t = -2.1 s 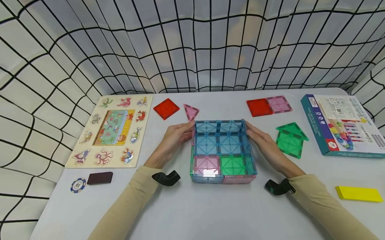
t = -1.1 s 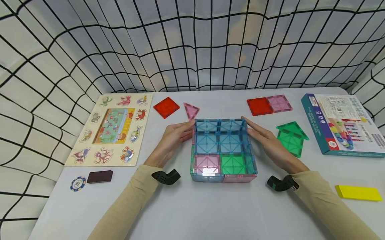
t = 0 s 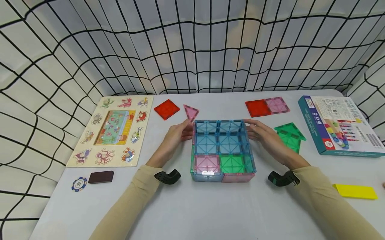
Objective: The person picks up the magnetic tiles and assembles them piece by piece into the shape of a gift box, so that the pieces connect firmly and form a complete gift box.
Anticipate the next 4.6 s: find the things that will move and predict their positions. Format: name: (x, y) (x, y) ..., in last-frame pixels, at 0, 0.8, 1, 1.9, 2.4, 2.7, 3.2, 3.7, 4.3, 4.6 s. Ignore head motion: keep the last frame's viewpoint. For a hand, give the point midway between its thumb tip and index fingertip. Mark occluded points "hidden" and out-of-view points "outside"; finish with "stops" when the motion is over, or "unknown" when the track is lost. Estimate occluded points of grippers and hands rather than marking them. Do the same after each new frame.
red square magnetic tile: (257, 108) (257, 109) (257, 109) (258, 107) (213, 124) (207, 132) stops
pink square magnetic tile: (277, 105) (277, 105) (277, 105) (277, 105) (277, 105) (277, 105) (277, 105) (277, 105) (277, 105) (277, 116)
left hand: (185, 124) (188, 129) (188, 130) (188, 131) (187, 131) (186, 129) (187, 130) (187, 130) (190, 132) (191, 134)
right hand: (239, 122) (246, 108) (247, 110) (249, 103) (204, 111) (198, 120) (196, 125) (198, 135) (244, 112) (267, 119)

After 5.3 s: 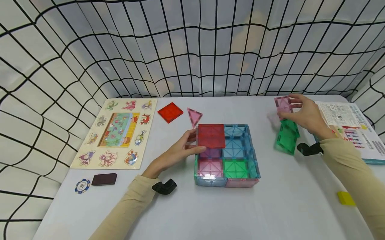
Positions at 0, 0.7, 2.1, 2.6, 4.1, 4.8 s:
pink square magnetic tile: (284, 106) (290, 103) (297, 111) (312, 94) (239, 136) (239, 135)
green triangular magnetic tile: (289, 126) (285, 122) (283, 135) (283, 124) (171, 149) (169, 150)
green square magnetic tile: (287, 141) (280, 136) hidden (277, 148) (167, 169) (166, 169)
left hand: (194, 138) (194, 138) (275, 134) (268, 131) (171, 141) (168, 153)
right hand: (275, 104) (282, 98) (287, 105) (301, 92) (228, 139) (213, 156)

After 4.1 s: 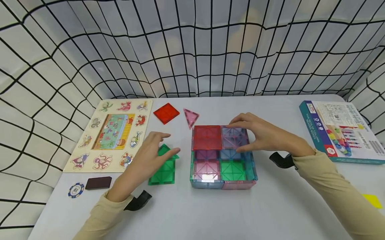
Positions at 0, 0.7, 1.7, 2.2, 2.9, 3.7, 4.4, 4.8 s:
green triangular magnetic tile: (166, 151) (165, 152) (154, 155) (151, 157) (159, 119) (163, 154) hidden hidden
green square magnetic tile: (162, 171) (162, 171) (159, 174) (156, 179) (208, 144) (233, 144) (212, 147) (211, 156)
left hand: (166, 143) (164, 155) (150, 157) (147, 159) (160, 119) (161, 147) (193, 142) (190, 144)
right hand: (224, 140) (209, 159) (205, 172) (204, 168) (204, 144) (228, 141) (210, 141) (204, 156)

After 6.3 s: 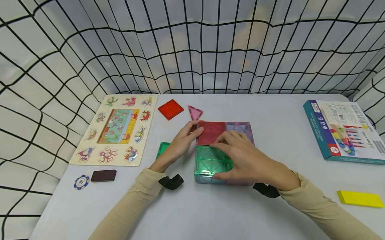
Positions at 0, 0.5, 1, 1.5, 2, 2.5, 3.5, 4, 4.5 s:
green square magnetic tile: (212, 161) (211, 161) (211, 161) (211, 161) (211, 160) (210, 160) (203, 162) (198, 163) (194, 163)
left hand: (195, 126) (194, 126) (195, 126) (192, 131) (191, 133) (192, 133) (192, 132) (192, 139) (187, 161)
right hand: (204, 162) (203, 161) (207, 162) (224, 149) (203, 164) (203, 162) (205, 162) (205, 160) (202, 173)

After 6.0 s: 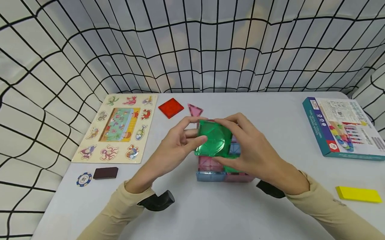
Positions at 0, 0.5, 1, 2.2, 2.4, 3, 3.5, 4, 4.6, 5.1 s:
green square magnetic tile: (214, 139) (218, 142) (216, 149) (234, 142) (250, 132) (250, 139) (247, 143) (246, 156) (242, 157) (242, 157)
green square magnetic tile: (212, 140) (209, 140) (208, 146) (191, 142) (182, 148) (197, 158) (198, 148) stops
left hand: (199, 130) (204, 142) (202, 150) (184, 144) (177, 148) (188, 160) (185, 146) (207, 156) (211, 160) (209, 157)
right hand: (208, 141) (211, 147) (207, 152) (235, 142) (250, 131) (251, 137) (245, 138) (239, 143) (237, 151) (239, 162)

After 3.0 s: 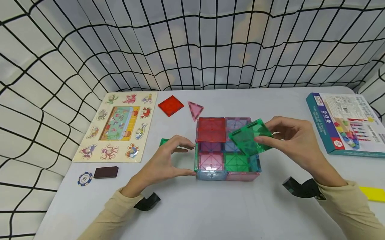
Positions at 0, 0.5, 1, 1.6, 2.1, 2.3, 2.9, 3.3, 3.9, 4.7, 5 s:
green square magnetic tile: (251, 138) (248, 142) (247, 155) (243, 157) stops
green square magnetic tile: (196, 158) (197, 147) stops
left hand: (188, 159) (185, 145) (206, 156) (211, 160) (208, 157) (215, 156) (223, 158) (224, 162) (223, 167) stops
right hand: (252, 136) (246, 137) (240, 142) (237, 151) (240, 162) (241, 160) (242, 159) (241, 159) (240, 158) (241, 162) (241, 163)

